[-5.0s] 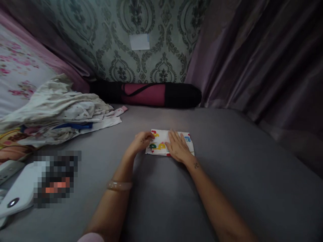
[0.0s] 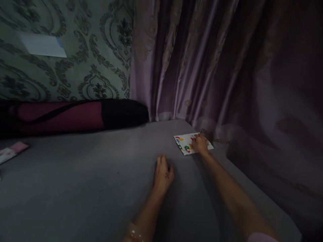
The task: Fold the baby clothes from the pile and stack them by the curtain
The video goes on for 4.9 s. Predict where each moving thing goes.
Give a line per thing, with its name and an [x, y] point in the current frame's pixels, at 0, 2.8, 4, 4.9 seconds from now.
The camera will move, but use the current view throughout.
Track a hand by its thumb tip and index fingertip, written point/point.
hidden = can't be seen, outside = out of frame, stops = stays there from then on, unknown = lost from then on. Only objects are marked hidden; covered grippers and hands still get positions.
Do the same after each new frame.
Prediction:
folded white garment with colorful print: [193, 143] hidden [185, 157] [185, 157]
right hand: [191, 139]/[191, 136] [148, 172]/[150, 158] unknown

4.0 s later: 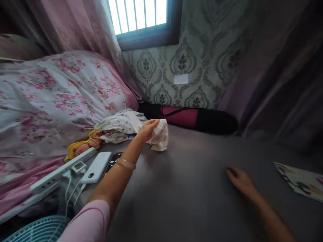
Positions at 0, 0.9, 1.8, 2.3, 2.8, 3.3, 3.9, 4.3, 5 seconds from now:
white long-sleeved baby shirt with pastel print: [158, 134] [198, 156] [212, 162] [212, 164] [213, 166] [213, 166] [212, 160] [211, 146] [214, 144]
left hand: [161, 121]/[160, 123] [210, 157]/[206, 146] [192, 140]/[192, 139] [195, 145]/[195, 145] [198, 151]/[198, 147] [200, 153]/[201, 154] [198, 138]/[198, 140] [201, 113]/[199, 116] [200, 109]/[196, 112]

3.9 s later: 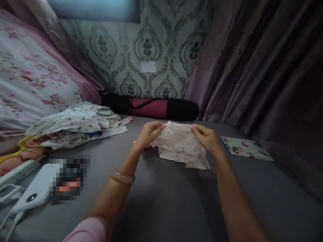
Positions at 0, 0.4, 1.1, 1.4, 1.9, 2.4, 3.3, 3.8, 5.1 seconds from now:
white long-sleeved baby shirt with pastel print: [178, 144] [174, 132] [177, 129] [181, 137] [181, 126] [179, 132] [175, 128] [183, 126] [169, 182]
left hand: [165, 126]/[165, 128] [163, 101]/[162, 104] [162, 97]/[160, 100] [169, 104]/[167, 106] [171, 98]/[169, 100] [170, 97]/[168, 100] [170, 100]/[168, 102] [170, 94]/[170, 97] [151, 133]/[153, 131]
right hand: [192, 129]/[190, 126] [198, 113]/[194, 113] [196, 105]/[195, 107] [196, 113]/[193, 114] [196, 103]/[193, 106] [195, 104]/[193, 106] [198, 104]/[196, 108] [203, 97]/[201, 101] [195, 137]/[189, 134]

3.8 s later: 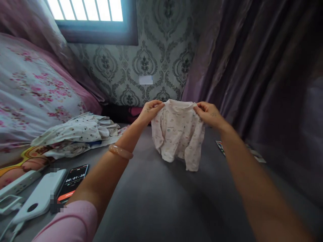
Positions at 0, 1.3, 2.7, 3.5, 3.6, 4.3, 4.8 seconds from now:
white long-sleeved baby shirt with pastel print: [177, 132] [166, 181] [167, 176] [166, 176] [165, 175] [169, 168] [170, 167]
left hand: [164, 104]/[164, 106] [149, 138]/[151, 137] [160, 141]/[159, 142] [161, 138]/[158, 139] [160, 139]/[158, 140] [181, 147]/[185, 147] [185, 149]/[186, 147]
right hand: [192, 106]/[191, 109] [187, 141]/[183, 139] unknown

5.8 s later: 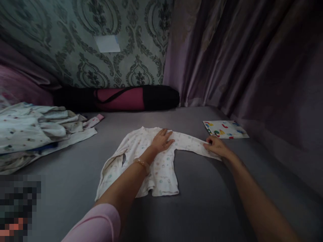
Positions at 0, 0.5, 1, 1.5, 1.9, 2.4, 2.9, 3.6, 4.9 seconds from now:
white long-sleeved baby shirt with pastel print: [154, 159] [154, 159] [153, 159] [153, 159] [153, 159] [153, 159] [153, 159] [150, 159] [155, 153]
left hand: [174, 141]/[172, 132] [176, 143]/[172, 132] [175, 143]/[172, 132] [170, 140]/[172, 132] [171, 139]/[172, 132] [171, 139]/[172, 132] [120, 148]/[121, 143] [105, 176]/[102, 178] [80, 154]/[78, 155]
right hand: [204, 144]/[206, 145] [210, 144]/[210, 143] [199, 141]/[196, 138] [171, 142]/[176, 135] [189, 146]/[195, 140] [207, 153]/[215, 147] [197, 141]/[200, 138] [132, 137]/[139, 130] [125, 140]/[129, 133]

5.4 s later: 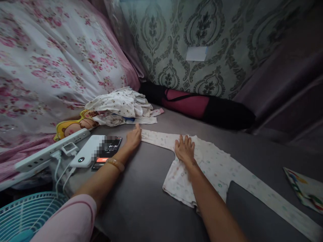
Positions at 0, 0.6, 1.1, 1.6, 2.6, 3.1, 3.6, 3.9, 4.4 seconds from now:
white long-sleeved baby shirt with pastel print: [200, 169] [199, 170] [199, 170] [199, 170] [199, 170] [199, 170] [199, 175] [200, 176] [202, 177]
left hand: [140, 131]/[138, 128] [141, 129]/[141, 124] [189, 138]/[187, 136] [166, 139]/[162, 132] [152, 139]/[151, 135] [166, 178]/[158, 182] [171, 184]/[163, 184] [166, 178]/[162, 172] [178, 179]/[174, 180]

